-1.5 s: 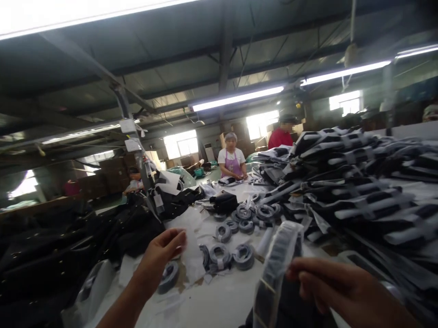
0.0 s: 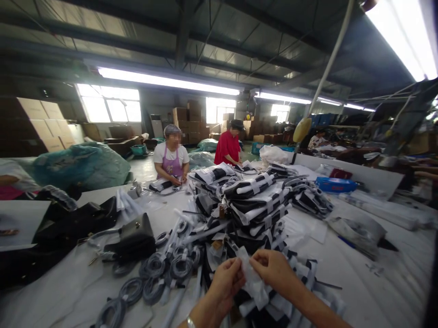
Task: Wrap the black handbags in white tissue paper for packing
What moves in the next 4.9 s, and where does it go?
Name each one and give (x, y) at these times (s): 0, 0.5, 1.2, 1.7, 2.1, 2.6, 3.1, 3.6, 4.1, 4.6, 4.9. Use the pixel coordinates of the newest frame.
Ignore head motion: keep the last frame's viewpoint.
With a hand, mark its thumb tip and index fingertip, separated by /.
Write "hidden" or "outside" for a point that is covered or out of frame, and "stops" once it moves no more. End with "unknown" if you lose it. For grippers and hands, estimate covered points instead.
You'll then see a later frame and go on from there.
white tissue paper strip: (252, 278) (247, 270) (245, 264) (243, 265) (243, 265) (236, 261) (234, 267) (235, 265) (237, 259) (238, 239) (233, 230)
left hand: (242, 257)/(242, 261) (237, 250)/(238, 253) (237, 243)/(240, 247) (241, 244)/(242, 248) (240, 241)/(242, 245) (231, 243)/(230, 241) (235, 256)/(233, 254) (236, 259)/(234, 256) (235, 249)/(235, 248) (234, 232)/(234, 230) (230, 220)/(232, 221)
right hand: (251, 259)/(251, 268) (245, 249)/(245, 257) (246, 251)/(246, 260) (241, 248)/(242, 257) (243, 239)/(243, 244) (237, 245)/(240, 250) (237, 231)/(239, 239) (235, 232)/(237, 238) (236, 229)/(236, 237) (237, 230)/(238, 238) (234, 229)/(236, 234)

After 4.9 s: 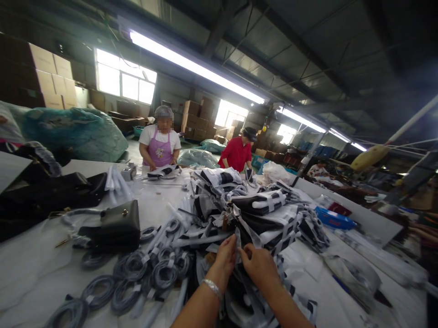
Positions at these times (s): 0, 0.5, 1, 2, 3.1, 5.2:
white tissue paper strip: (238, 248) (238, 244) (235, 246) (230, 242) (228, 245) (226, 245)
left hand: (234, 234)/(236, 236) (233, 230)/(235, 231) (232, 228)/(232, 229) (233, 226)/(231, 227) (233, 224)/(231, 225) (234, 229)/(232, 225)
right hand: (242, 249)/(243, 255) (244, 253)/(243, 242) (237, 253)/(234, 239) (233, 258)/(230, 238) outside outside

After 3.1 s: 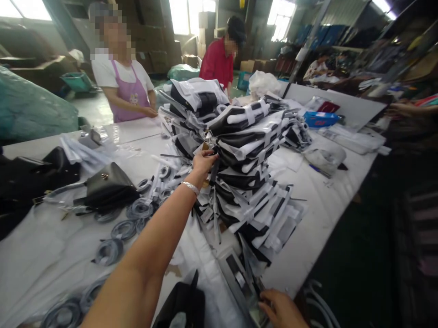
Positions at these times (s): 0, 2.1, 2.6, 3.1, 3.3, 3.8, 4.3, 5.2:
white tissue paper strip: (214, 170) (212, 171) (211, 171) (212, 174) (212, 171) (215, 163) (215, 160) (219, 161)
small piece of clear tape: hidden hidden hidden (235, 230) (214, 179) hidden hidden hidden
right hand: (263, 305)/(257, 300) (272, 327)/outside unknown

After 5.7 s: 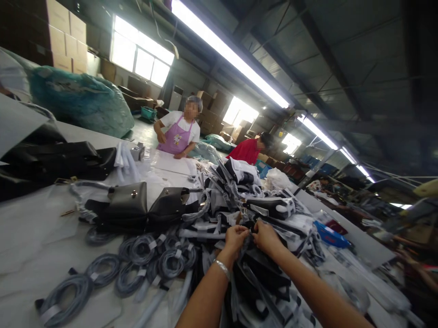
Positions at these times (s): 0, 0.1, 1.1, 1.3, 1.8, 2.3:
white tissue paper strip: (248, 241) (250, 238) (238, 237) (235, 236) stops
left hand: (248, 228)/(247, 230) (247, 226)/(246, 228) (248, 223)/(245, 223) (247, 222)/(244, 223) (243, 221)/(240, 221) (244, 220)/(240, 218)
right hand: (250, 232)/(252, 230) (250, 233)/(252, 230) (246, 235)/(243, 234) (242, 232)/(240, 231) unknown

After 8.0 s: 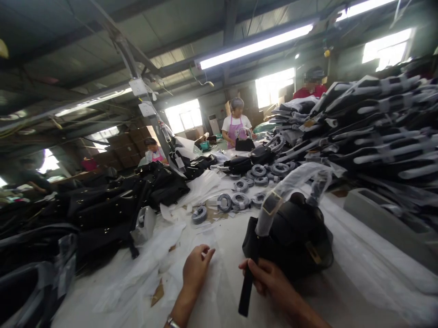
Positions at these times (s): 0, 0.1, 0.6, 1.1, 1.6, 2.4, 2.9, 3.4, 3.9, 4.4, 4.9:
white tissue paper strip: (220, 278) (220, 278) (235, 291) outside outside (253, 308) (245, 326) (245, 318) (257, 272) (251, 259) (243, 254)
left hand: (212, 249)/(210, 251) (216, 252)/(213, 253) (227, 267)/(219, 256) (246, 322)/(228, 292) (244, 325)/(224, 287) (247, 299)/(230, 272) (239, 318)/(223, 286) (243, 313)/(228, 282) (253, 257)/(245, 246) (258, 248)/(255, 236) (239, 256)/(238, 262)
right hand: (247, 257)/(240, 268) (254, 265)/(250, 279) (253, 261)/(248, 271) (248, 258)/(242, 262) (249, 258)/(244, 266) (249, 260)/(249, 275) (250, 258)/(244, 262) (248, 260)/(242, 264) (260, 261)/(250, 255) (251, 255)/(245, 261) (242, 255)/(244, 269)

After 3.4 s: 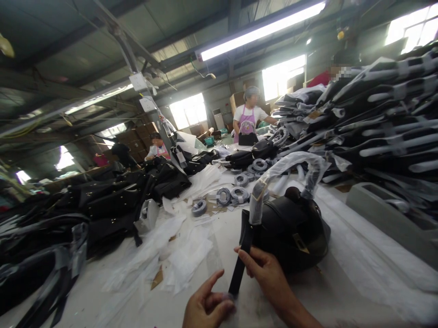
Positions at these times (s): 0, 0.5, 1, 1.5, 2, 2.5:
black handbag with wrapped handle: (287, 234) (288, 234) (282, 235) (278, 233) (278, 234) (280, 238)
white tissue paper strip: (231, 304) (243, 262) (237, 249) (231, 244) (229, 249) (233, 252)
left hand: (232, 300)/(222, 271) (243, 249)/(239, 239) (249, 240)/(248, 229) (231, 247)/(231, 253) (232, 247)/(235, 249) (235, 261)/(240, 258)
right hand: (239, 251)/(234, 255) (250, 253)/(243, 247) (242, 246)/(238, 252) (234, 246)/(237, 260) (237, 240)/(241, 258) (240, 241)/(245, 261)

